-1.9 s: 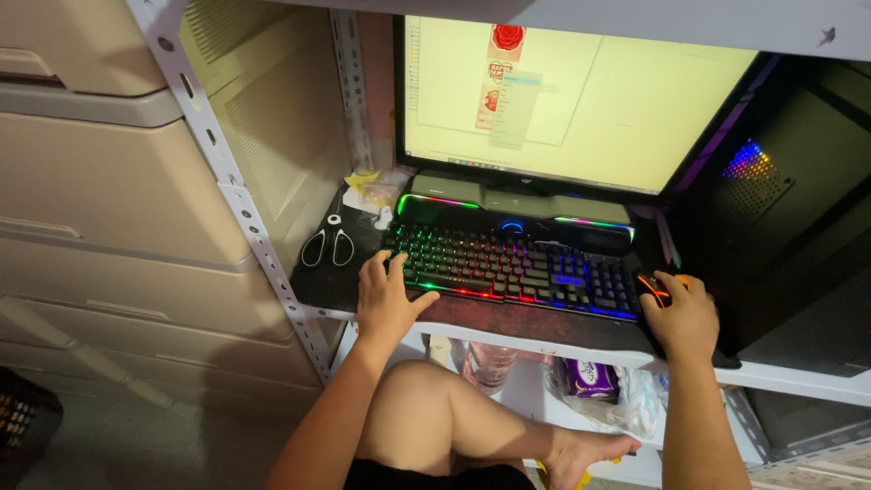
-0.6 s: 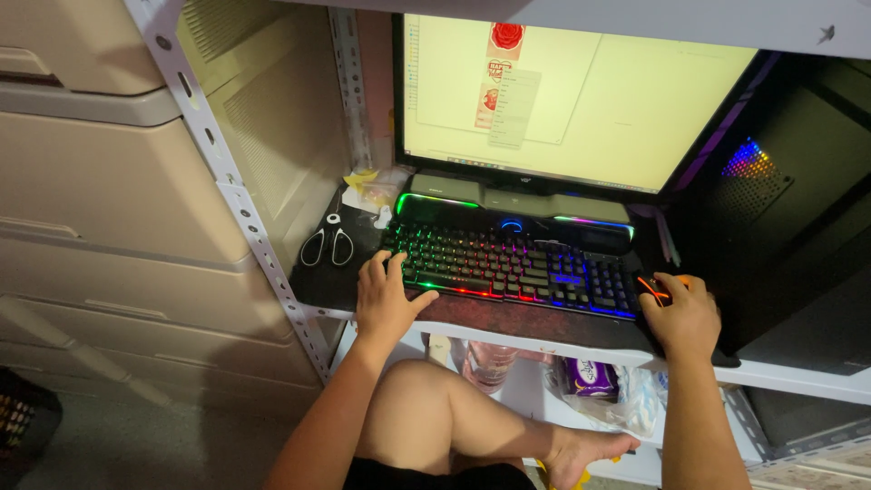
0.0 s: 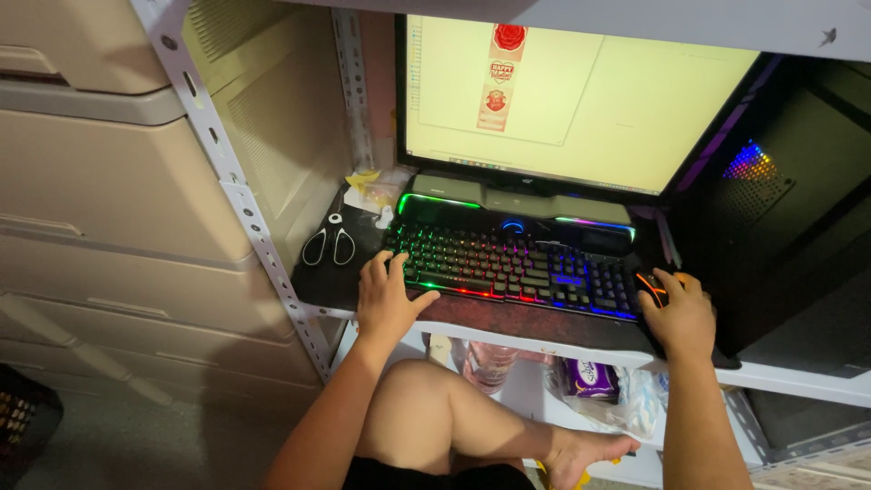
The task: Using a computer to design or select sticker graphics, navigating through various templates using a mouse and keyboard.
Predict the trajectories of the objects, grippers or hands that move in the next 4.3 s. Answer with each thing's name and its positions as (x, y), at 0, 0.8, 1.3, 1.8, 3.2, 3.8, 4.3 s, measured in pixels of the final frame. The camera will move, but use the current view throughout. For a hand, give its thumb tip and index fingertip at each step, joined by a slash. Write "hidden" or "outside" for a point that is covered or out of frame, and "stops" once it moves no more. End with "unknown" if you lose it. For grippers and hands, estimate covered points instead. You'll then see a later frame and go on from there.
left hand: (434, 294)/(403, 256) (432, 294)/(402, 257) (433, 292)/(406, 257) (432, 292)/(438, 265) (435, 295)/(397, 241) stops

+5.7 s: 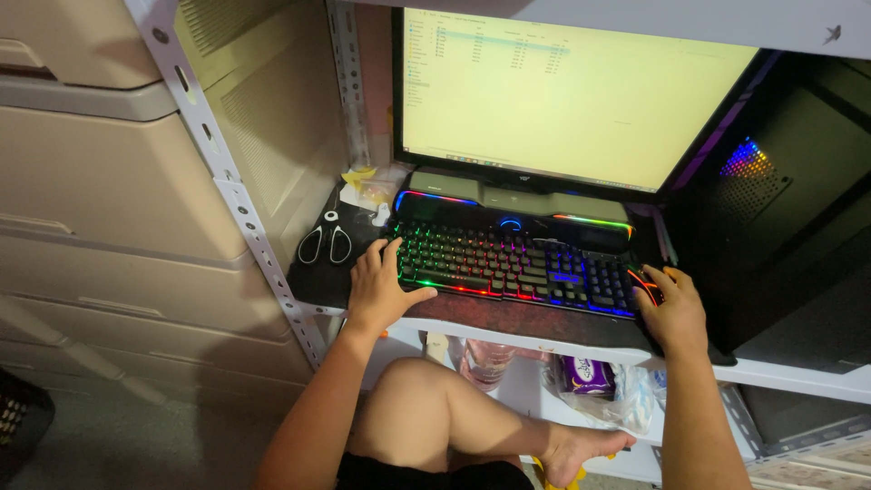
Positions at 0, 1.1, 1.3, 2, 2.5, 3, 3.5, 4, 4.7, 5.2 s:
left hand: (434, 294)/(399, 240) (431, 294)/(398, 243) (429, 291)/(398, 248) (428, 290)/(399, 251) (427, 290)/(400, 253) (428, 290)/(400, 253) (427, 290)/(400, 254) (425, 289)/(398, 253) (423, 290)/(400, 254) (411, 291)/(435, 261)

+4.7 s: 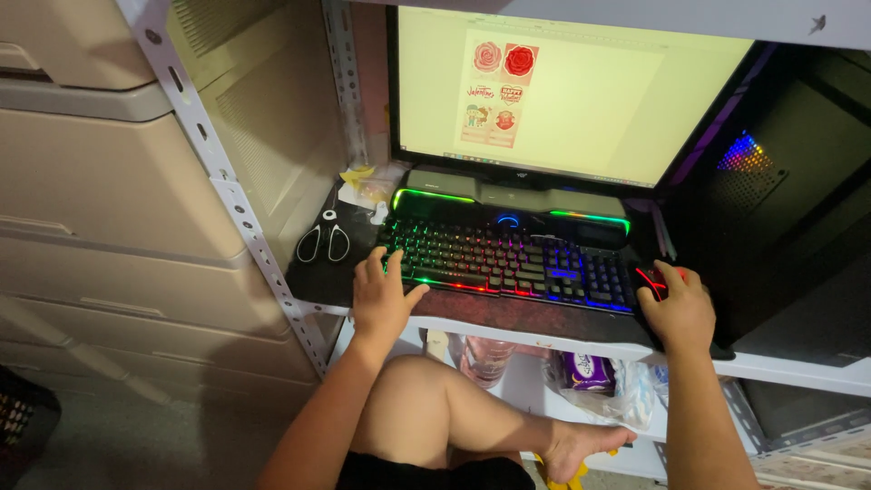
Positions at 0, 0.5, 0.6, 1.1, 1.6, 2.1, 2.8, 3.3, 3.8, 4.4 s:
left hand: (422, 288)/(399, 252) (410, 289)/(434, 258) (410, 289)/(432, 262) (425, 290)/(401, 237) (427, 291)/(391, 236) stops

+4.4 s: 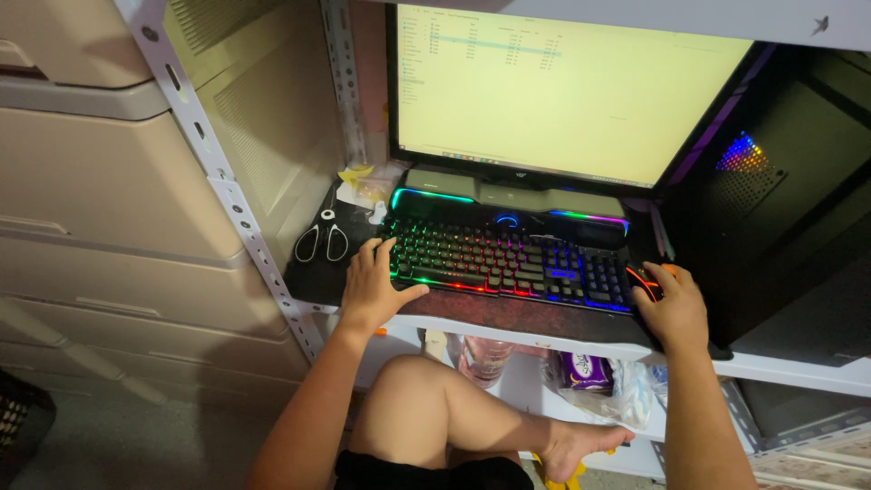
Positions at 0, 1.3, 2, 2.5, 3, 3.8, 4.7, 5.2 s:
left hand: (424, 292)/(393, 240) (424, 292)/(393, 242) (425, 291)/(398, 249) (481, 439)/(479, 381) (489, 446)/(488, 389) (576, 474)/(621, 448) (446, 287)/(398, 225) (442, 289)/(401, 244)

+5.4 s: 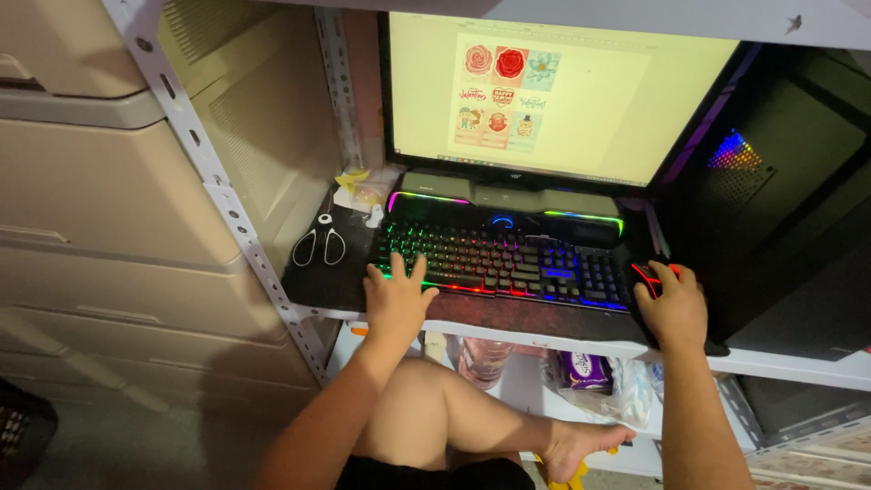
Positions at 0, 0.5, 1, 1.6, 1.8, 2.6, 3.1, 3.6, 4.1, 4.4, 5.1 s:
left hand: (437, 291)/(421, 259) (434, 293)/(431, 268) (435, 297)/(398, 244) (434, 293)/(393, 247) stops

